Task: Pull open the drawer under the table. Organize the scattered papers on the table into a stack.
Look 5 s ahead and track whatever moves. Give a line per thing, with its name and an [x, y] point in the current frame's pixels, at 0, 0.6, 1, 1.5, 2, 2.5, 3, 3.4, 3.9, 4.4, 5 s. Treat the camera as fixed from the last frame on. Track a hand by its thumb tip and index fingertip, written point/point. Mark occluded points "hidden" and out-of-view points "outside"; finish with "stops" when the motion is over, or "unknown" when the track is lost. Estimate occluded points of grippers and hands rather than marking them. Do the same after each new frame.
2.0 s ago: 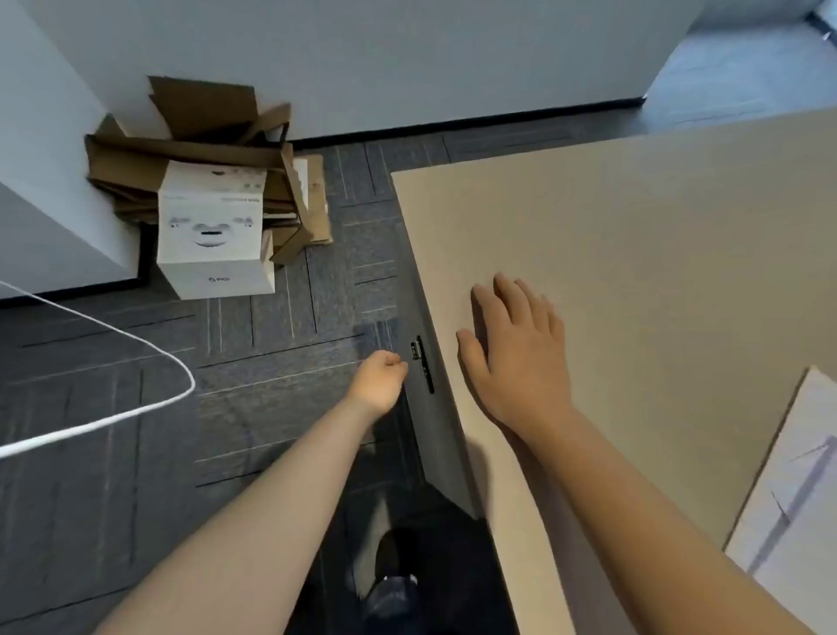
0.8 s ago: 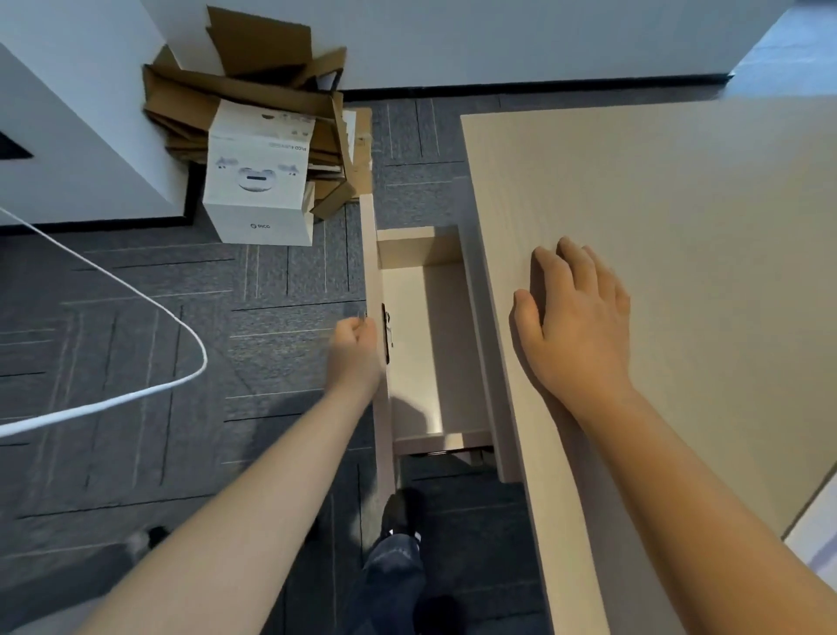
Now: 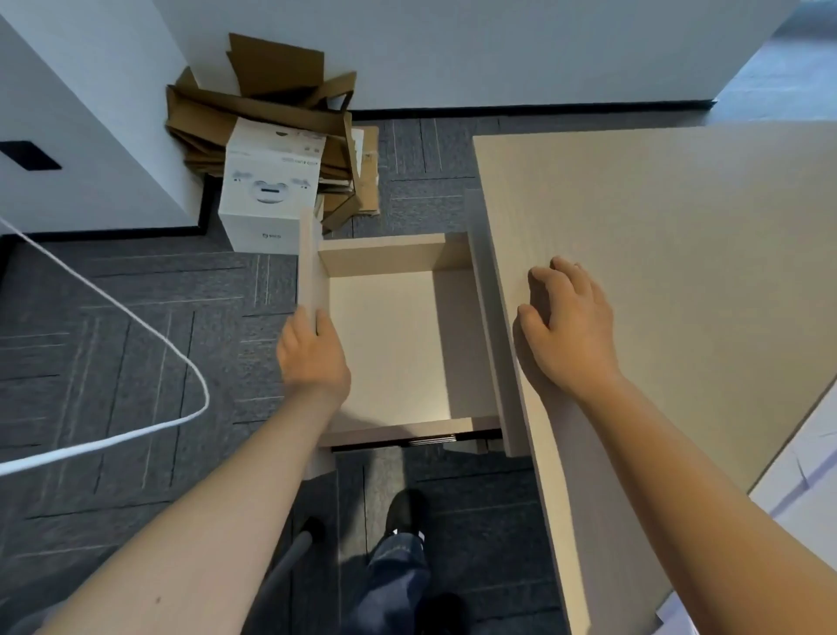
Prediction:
light wooden drawer: [399, 340] [360, 315] stops
bunch of white paper sheets: [804, 498] [804, 498] [804, 498] outside outside outside outside outside outside outside outside
left hand: [327, 341]/[313, 310] [786, 385]/[767, 362] outside outside outside outside outside outside outside outside outside
right hand: [527, 299]/[532, 265] outside outside outside outside outside outside outside outside outside outside

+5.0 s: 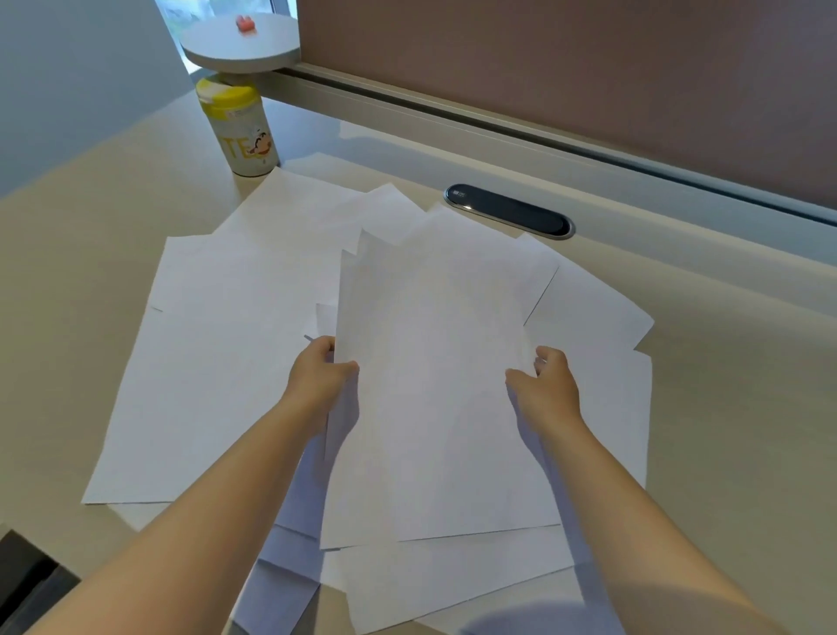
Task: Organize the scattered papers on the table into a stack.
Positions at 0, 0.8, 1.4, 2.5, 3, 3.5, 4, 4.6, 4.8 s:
bunch of white paper sheets: [434, 399] [412, 342] [362, 333] [318, 302] [304, 317] [320, 319] [328, 306] [277, 294] [255, 309]
left hand: [351, 365]/[357, 352] [284, 312]/[284, 314] [311, 273]/[318, 284] [232, 275]/[219, 279] [214, 326]/[193, 321] [208, 265]/[207, 271] [253, 232]/[258, 240] [200, 255]/[200, 255] [175, 289]/[151, 292]
right hand: [508, 370]/[533, 345] [503, 344]/[499, 337] [435, 321]/[442, 315] [399, 292]/[398, 289] [412, 292]/[410, 289] [407, 302]/[411, 298] [412, 288]/[409, 288] [355, 270]/[360, 261] [340, 280]/[345, 275]

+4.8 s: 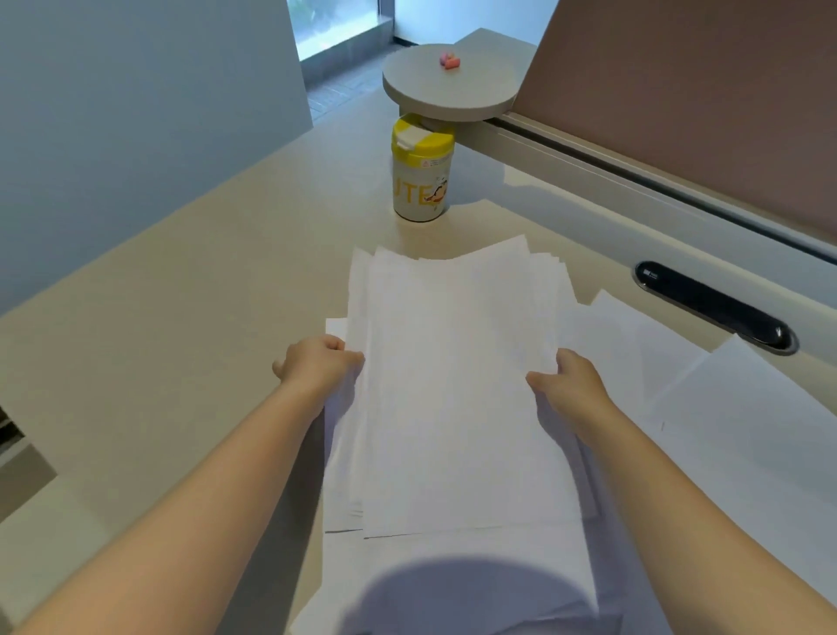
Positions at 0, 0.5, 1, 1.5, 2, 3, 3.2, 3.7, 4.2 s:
bunch of white paper sheets: [451, 406] [427, 464] [537, 506] [619, 621] [671, 627] [590, 496] [581, 480] [534, 456] [569, 445]
left hand: [354, 357]/[340, 367] [345, 426]/[332, 400] [446, 443]/[440, 412] [516, 538]/[491, 522] [596, 546]/[564, 511] [507, 411]/[495, 400] [510, 391]/[509, 383] [443, 381]/[436, 376] [503, 360]/[510, 339]
right hand: [530, 372]/[552, 378] [497, 431]/[498, 418] [641, 453]/[624, 438] [800, 626]/[833, 587] [782, 603]/[772, 550] [734, 508]/[751, 476] [702, 466]/[702, 436] [654, 420]/[672, 402] [666, 433]/[653, 428]

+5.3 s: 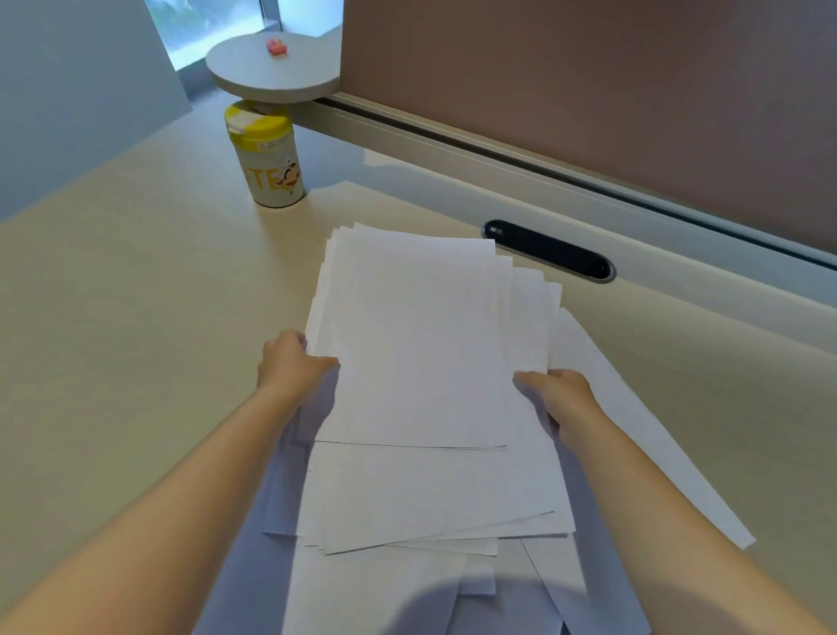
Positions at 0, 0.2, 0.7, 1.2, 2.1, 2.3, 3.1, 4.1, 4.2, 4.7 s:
bunch of white paper sheets: [425, 399] [432, 409] [421, 408] [447, 421] [416, 405] [411, 394] [376, 415] [356, 410] [354, 413] [374, 401]
left hand: [335, 356]/[310, 346] [330, 365]/[321, 372] [320, 402]/[300, 403] [311, 450]/[285, 477] [319, 371]/[319, 367] [309, 369]/[322, 361] [281, 385]/[280, 365] [261, 357]/[261, 363] [262, 358]/[252, 365] [296, 366]/[300, 352]
right hand: [512, 380]/[510, 386] [508, 389]/[516, 383] [508, 366]/[505, 356] [565, 380]/[573, 352] [512, 357]/[505, 362] [507, 352]/[500, 350] [517, 397]/[553, 378] [472, 382]/[479, 396] [481, 372]/[488, 391] [462, 364]/[448, 349]

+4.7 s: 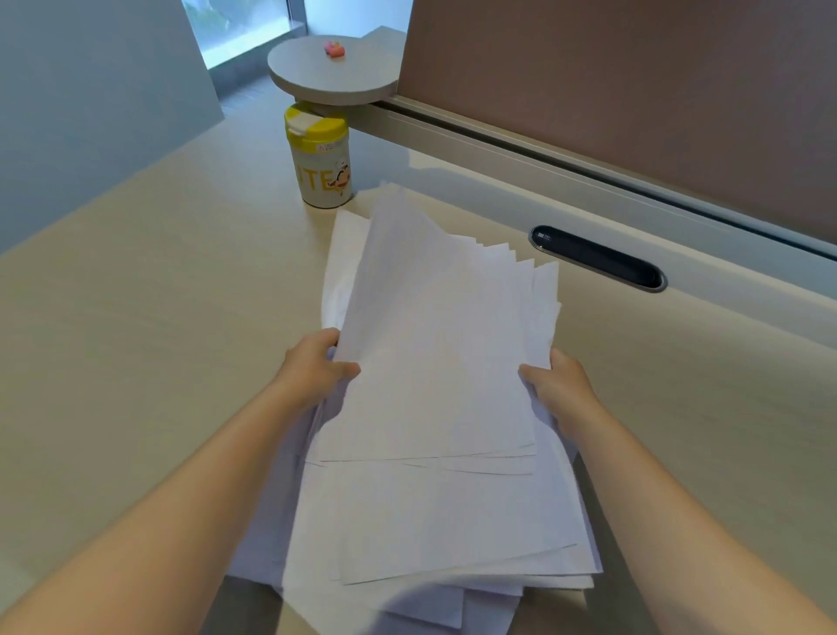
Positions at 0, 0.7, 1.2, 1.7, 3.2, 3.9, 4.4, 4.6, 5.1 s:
bunch of white paper sheets: [432, 406] [420, 417] [488, 482] [484, 470] [574, 155] [534, 229] [516, 189] [497, 219] [494, 201]
left hand: [354, 368]/[357, 354] [325, 381]/[318, 367] [383, 433]/[374, 423] [391, 426]/[379, 428] [442, 254]/[413, 188] [431, 258]/[409, 188] [411, 174]/[404, 120] [428, 185]/[411, 114] [445, 168]/[424, 117]
right hand: [521, 371]/[505, 355] [488, 398]/[488, 374] [584, 461]/[592, 453] [579, 411]/[602, 447] [699, 295]/[747, 268] [643, 282]/[675, 236] [620, 211]/[660, 166] [584, 212]/[609, 159] [568, 193]/[593, 160]

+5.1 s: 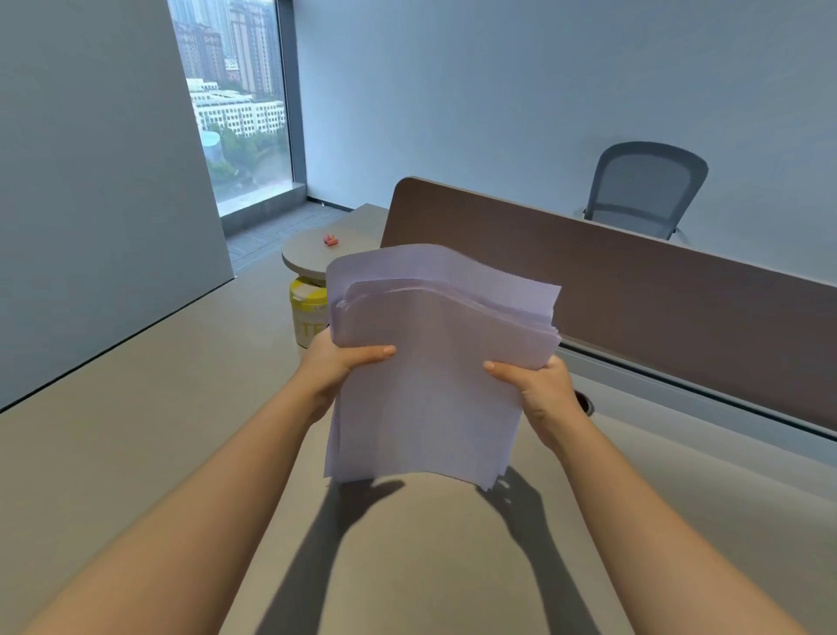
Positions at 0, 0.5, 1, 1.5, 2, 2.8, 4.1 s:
bunch of white paper sheets: [432, 369] [438, 377] [436, 391] [438, 396] [440, 372] [441, 385] [425, 349]
left hand: [399, 350]/[385, 320] [389, 341]/[381, 313] [364, 268]/[366, 295] [364, 282]/[372, 299] [398, 346]/[385, 320] [393, 379]/[388, 351] [327, 365]/[323, 338]
right hand: [480, 362]/[491, 344] [510, 326]/[565, 248] [510, 329]/[496, 305] [496, 367]/[509, 349] [487, 352]/[496, 339] [552, 297]/[531, 303] [506, 376]/[507, 363]

